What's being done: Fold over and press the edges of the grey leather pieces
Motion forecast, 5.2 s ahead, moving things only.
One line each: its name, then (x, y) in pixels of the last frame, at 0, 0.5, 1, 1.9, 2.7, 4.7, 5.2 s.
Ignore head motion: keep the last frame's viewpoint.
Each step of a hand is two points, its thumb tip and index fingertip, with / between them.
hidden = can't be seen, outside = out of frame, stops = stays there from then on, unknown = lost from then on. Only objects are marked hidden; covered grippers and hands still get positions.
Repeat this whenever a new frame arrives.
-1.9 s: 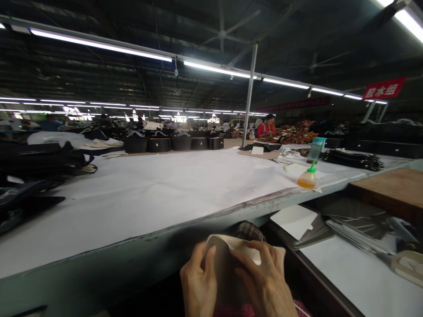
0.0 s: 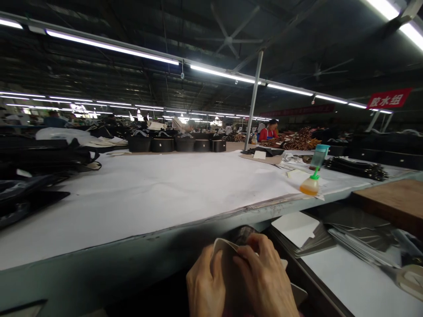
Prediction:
grey leather piece with beige lining: (236, 282) (231, 269) (229, 277) (229, 282) (233, 284) (238, 303) (240, 303)
left hand: (217, 251)/(221, 250) (210, 244)/(208, 238) (214, 248)/(216, 247) (212, 258)/(217, 241) (215, 260)/(223, 243) (235, 283)/(234, 278) (233, 281)/(235, 280)
right hand: (242, 251)/(237, 253) (240, 258)/(237, 249) (235, 258)/(230, 244) (228, 253)/(223, 258) (230, 256)/(227, 251) unknown

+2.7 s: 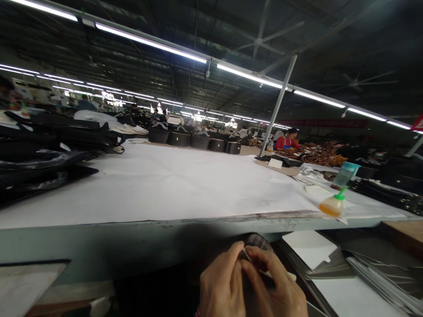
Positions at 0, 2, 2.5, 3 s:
grey leather piece with beige lining: (251, 291) (260, 311) (261, 311) (250, 307)
left hand: (232, 261)/(242, 246) (257, 290)/(256, 284) (254, 287)/(255, 287) (244, 268)/(244, 281)

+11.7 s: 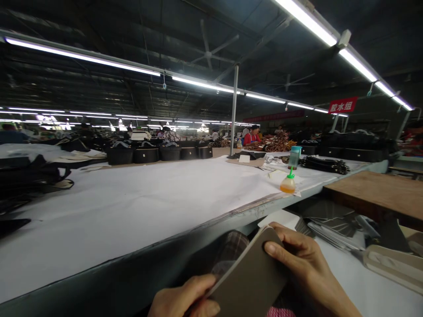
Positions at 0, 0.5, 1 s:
right hand: (263, 241)/(274, 262) (259, 244)/(272, 264) (255, 244)/(268, 267)

